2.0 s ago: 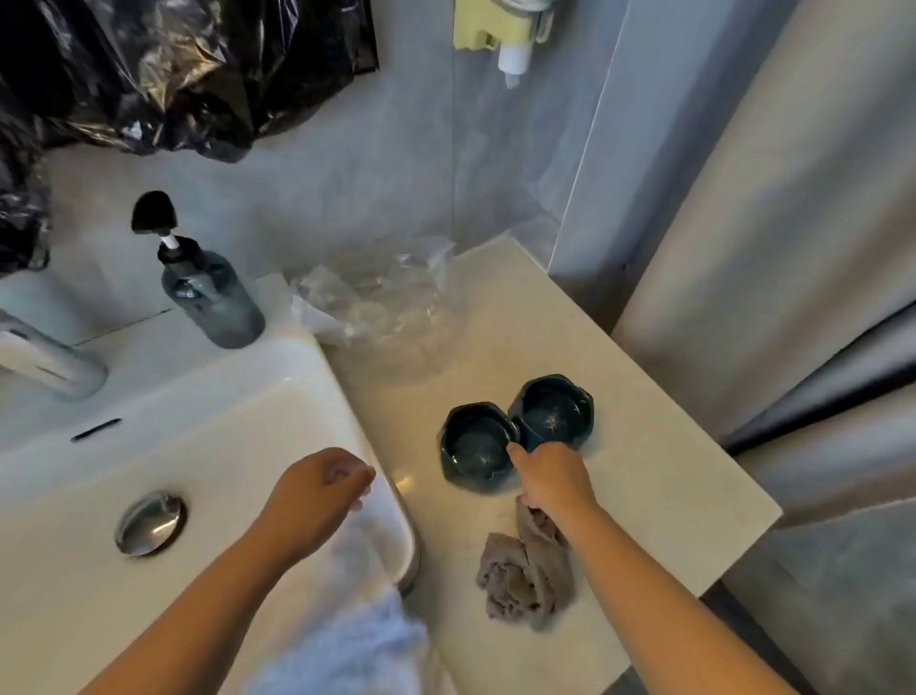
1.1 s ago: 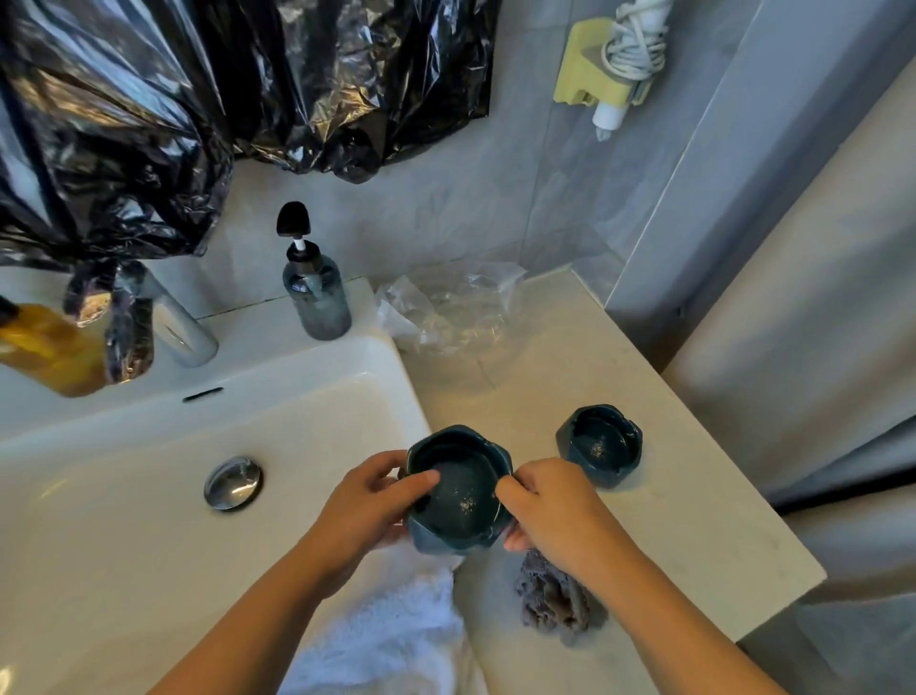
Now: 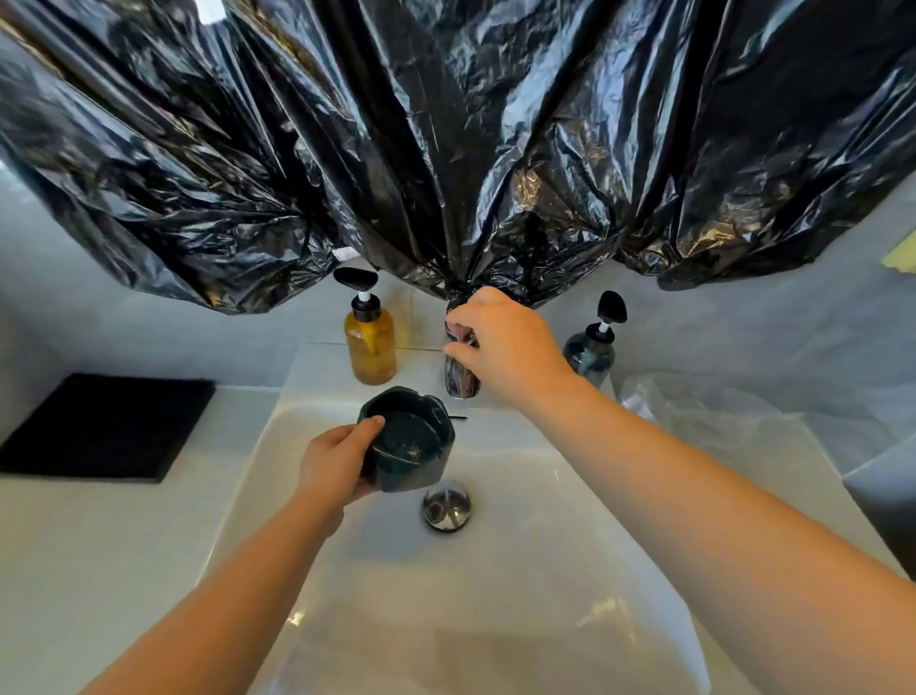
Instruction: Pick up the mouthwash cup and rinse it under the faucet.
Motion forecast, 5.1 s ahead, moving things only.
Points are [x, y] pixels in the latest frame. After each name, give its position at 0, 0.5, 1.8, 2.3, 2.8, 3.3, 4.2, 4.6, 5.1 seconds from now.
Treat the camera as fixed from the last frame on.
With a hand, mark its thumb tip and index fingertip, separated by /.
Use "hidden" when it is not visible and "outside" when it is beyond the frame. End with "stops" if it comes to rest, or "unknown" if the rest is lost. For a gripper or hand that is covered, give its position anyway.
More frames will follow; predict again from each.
dark teal faceted cup: [408, 438] [439, 431] [459, 449] [425, 455] [418, 445] [447, 455] [457, 435] [445, 458] [464, 440]
chrome faucet lever: [459, 318] [456, 300] [461, 313] stops
left hand: [380, 418]/[382, 428] [414, 412]/[418, 421] [440, 442]/[435, 443] [427, 422]/[419, 412] [432, 429]/[420, 403] [442, 423]/[434, 421] [441, 424]/[435, 420] [439, 424]/[436, 425] [449, 436]/[438, 433]
right hand: [448, 342]/[459, 337] [452, 303]/[472, 321] [493, 424]/[474, 436] [476, 426]/[467, 431] [479, 422]/[476, 418] [478, 425]/[463, 424] [488, 416]/[468, 416] [477, 420]/[459, 421] [496, 414]/[479, 416]

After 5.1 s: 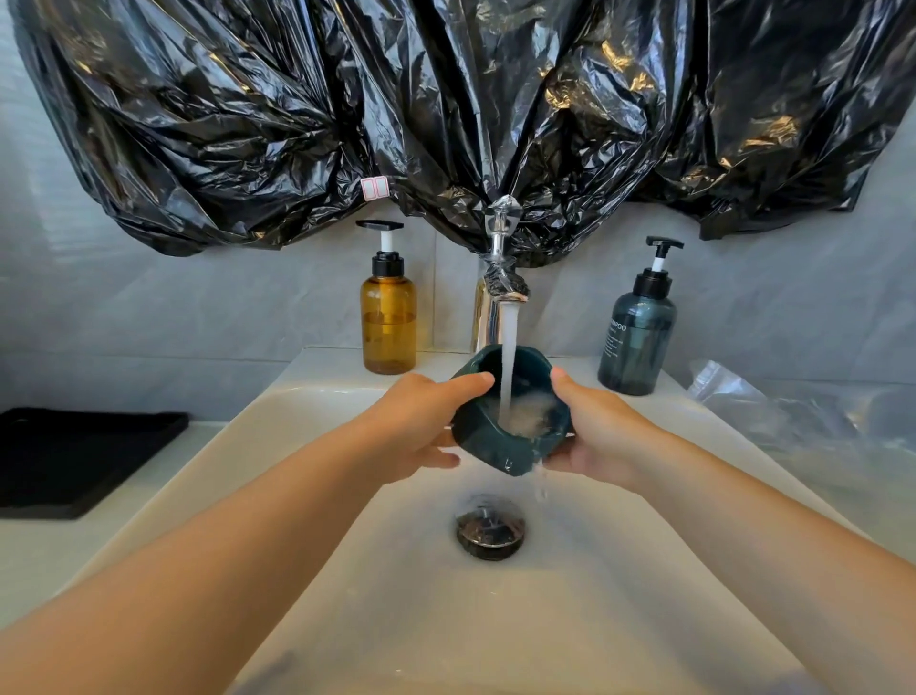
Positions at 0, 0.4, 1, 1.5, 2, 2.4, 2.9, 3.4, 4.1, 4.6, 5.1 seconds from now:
dark teal faceted cup: [510, 410] [480, 421] [482, 433] [497, 409] [485, 412] [487, 405] [495, 401] [533, 405] [494, 413] [499, 423] [502, 406]
left hand: [494, 379]/[475, 398] [476, 349]/[469, 376] [486, 357]/[477, 388] [497, 370]/[479, 386] [481, 339]/[462, 369] [478, 349]/[462, 380] [462, 344]/[461, 367] [523, 426]/[523, 410] [487, 383]/[488, 402] [492, 384]/[499, 403] [491, 373]/[508, 386]
right hand: [546, 373]/[523, 393] [515, 374]/[484, 394] [524, 371]/[492, 398] [532, 374]/[504, 393] [518, 377]/[485, 395] [517, 373]/[494, 396] [526, 363]/[499, 383] [552, 360]/[547, 371] [531, 360]/[514, 410] [520, 357]/[507, 374] [524, 348]/[500, 389]

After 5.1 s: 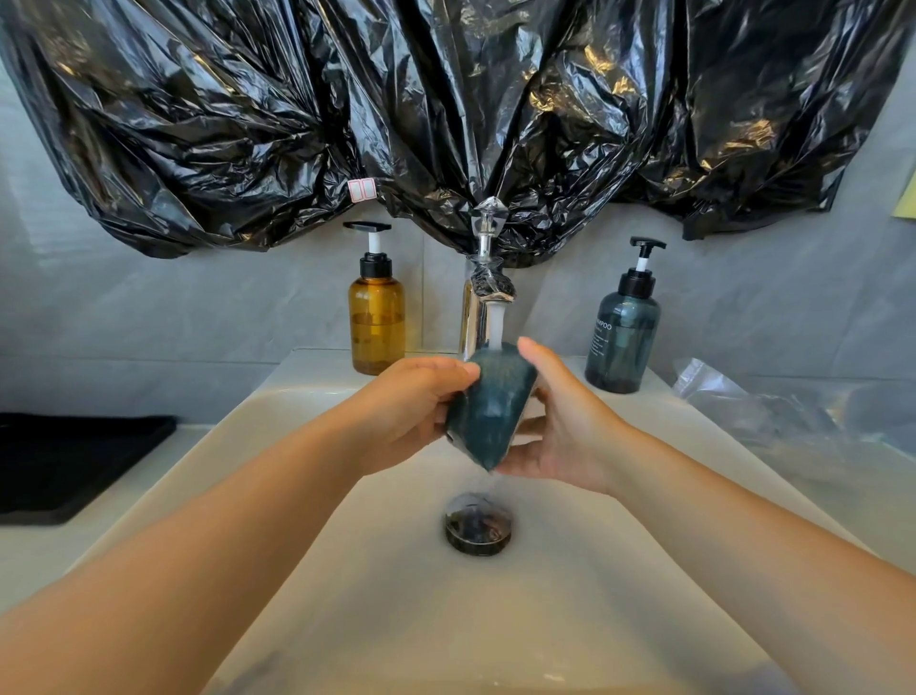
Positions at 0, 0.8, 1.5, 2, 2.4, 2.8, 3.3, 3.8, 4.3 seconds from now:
dark teal faceted cup: [490, 406] [482, 396] [492, 410] [486, 404] [487, 406] [485, 413] [476, 411] [472, 382] [490, 392]
left hand: [478, 372]/[495, 385] [470, 368]/[486, 379] [479, 381]/[493, 388] [477, 368]/[489, 376] [475, 375]/[487, 380] [476, 380]/[489, 388] [467, 372]/[481, 374] [443, 357]/[462, 352] [455, 346]/[485, 371]
right hand: [510, 348]/[488, 388] [505, 345]/[482, 384] [508, 361]/[489, 401] [490, 362]/[479, 389] [499, 357]/[485, 389] [496, 363]/[484, 409] [492, 361]/[476, 402] [509, 355]/[479, 393] [525, 353]/[486, 387]

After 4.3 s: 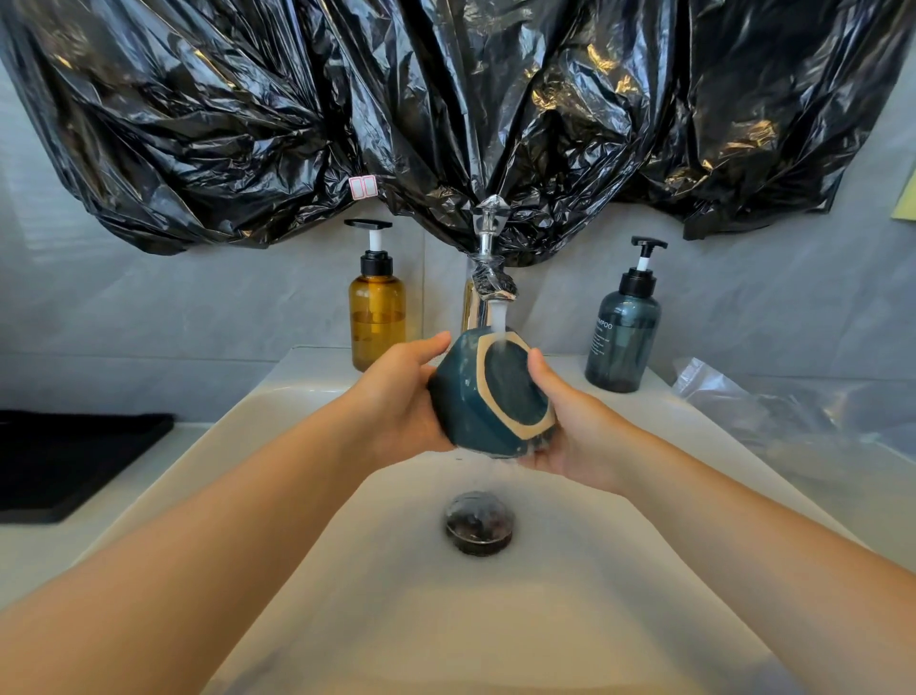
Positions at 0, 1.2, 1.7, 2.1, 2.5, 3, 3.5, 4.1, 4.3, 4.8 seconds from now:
dark teal faceted cup: [491, 391] [491, 363] [510, 389] [479, 394] [494, 376] [489, 371] [492, 389] [460, 396] [486, 393] [480, 426]
left hand: [456, 345]/[487, 370] [453, 338]/[462, 361] [477, 370]/[477, 382] [450, 369]/[454, 382] [482, 387]/[465, 365] [471, 343]/[452, 358] [454, 351]/[449, 381] [418, 335]/[419, 366] [445, 362]/[444, 377] [452, 374]/[446, 384]
right hand: [526, 352]/[487, 386] [541, 324]/[507, 335] [533, 369]/[526, 379] [509, 353]/[497, 368] [533, 345]/[511, 363] [534, 329]/[496, 382] [524, 359]/[510, 391] [496, 387]/[481, 420] [518, 379]/[508, 412] [517, 401]/[510, 469]

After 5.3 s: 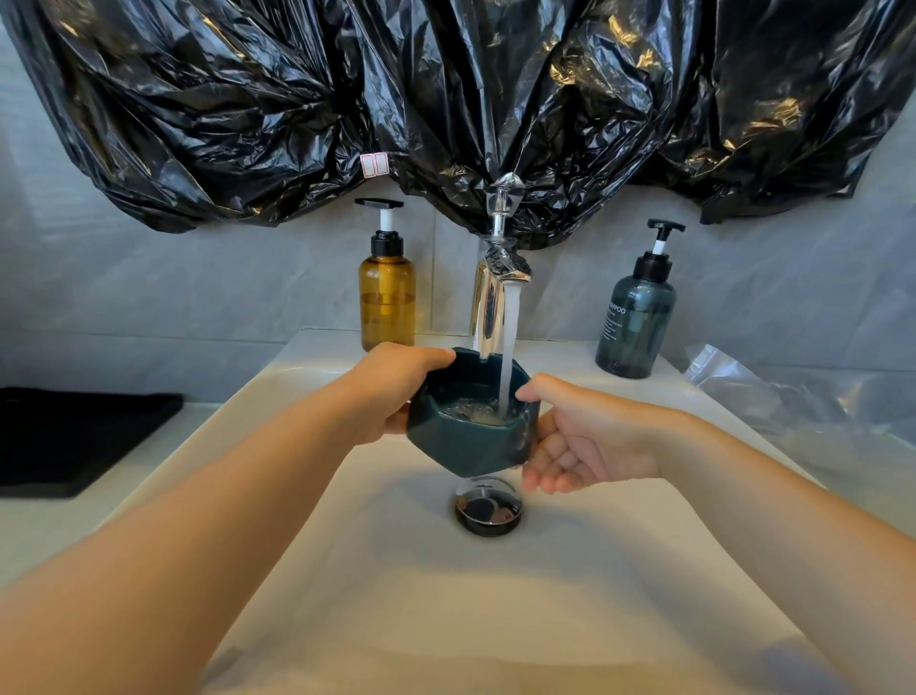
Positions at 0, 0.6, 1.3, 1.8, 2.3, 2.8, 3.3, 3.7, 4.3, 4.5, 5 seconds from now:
dark teal faceted cup: [474, 413] [464, 401] [492, 407] [503, 407] [471, 406] [480, 400] [478, 418] [468, 420] [482, 367] [489, 379] [623, 612]
chrome faucet lever: [504, 195] [504, 195] [504, 195] [504, 195] [504, 195] [504, 195] [502, 196] [501, 224] stops
left hand: [457, 353]/[451, 363] [472, 356]/[455, 357] [476, 347]/[462, 367] [461, 362]/[465, 378] [449, 350]/[442, 365] [452, 346]/[448, 362] [465, 353]/[457, 375] [471, 356]/[457, 363] [509, 385]/[511, 330] [518, 358]/[509, 304] [564, 467]/[537, 486]
right hand: [515, 397]/[510, 465] [539, 356]/[529, 413] [547, 351]/[535, 405] [534, 346]/[512, 381] [514, 370]/[497, 402] [543, 346]/[532, 383] [496, 208]/[505, 153] [507, 237]/[500, 196] [621, 363]/[619, 303] [665, 381]/[658, 323] outside

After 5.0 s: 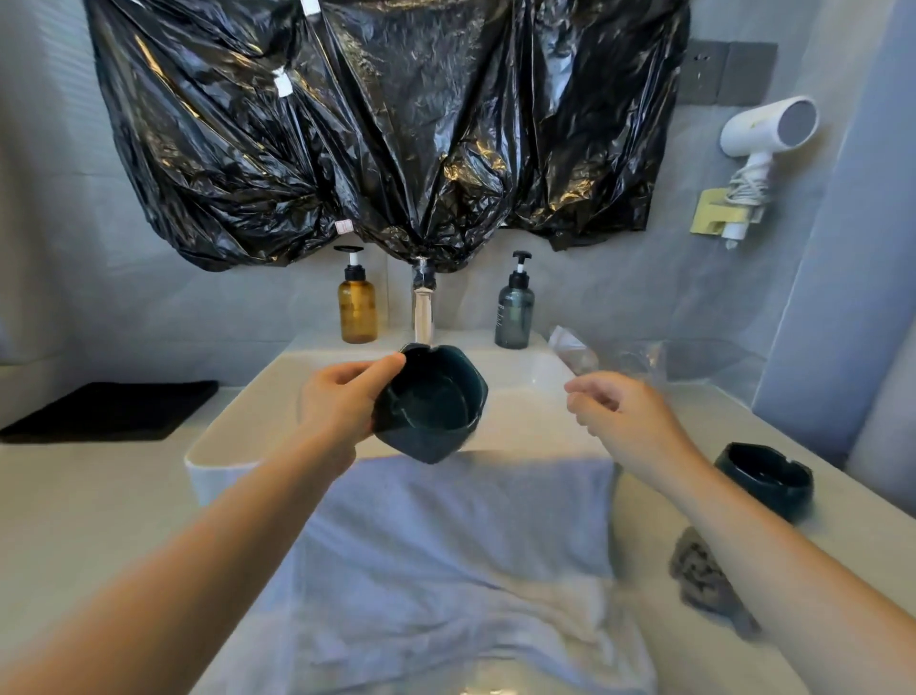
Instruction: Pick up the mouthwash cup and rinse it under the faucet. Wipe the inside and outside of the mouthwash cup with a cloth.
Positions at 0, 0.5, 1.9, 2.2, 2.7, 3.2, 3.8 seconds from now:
dark teal faceted cup: [429, 403] [512, 517] [436, 363] [430, 375] [432, 388] [432, 380] [433, 388]
gray-brown cloth: [708, 577] [731, 603] [528, 367] [505, 425] [500, 426] [490, 348] [462, 414]
left hand: [403, 352]/[403, 367] [484, 458]/[475, 469] [419, 323]/[414, 333] [416, 338]/[411, 345] [422, 349]/[413, 354] [417, 342]/[407, 348] [430, 350]/[416, 348]
right hand: [570, 399]/[560, 393] [695, 562]/[694, 559] [535, 329]/[538, 344] [514, 398]/[519, 398] [527, 421]/[525, 417] [522, 306]/[511, 298] [470, 384]/[466, 362]

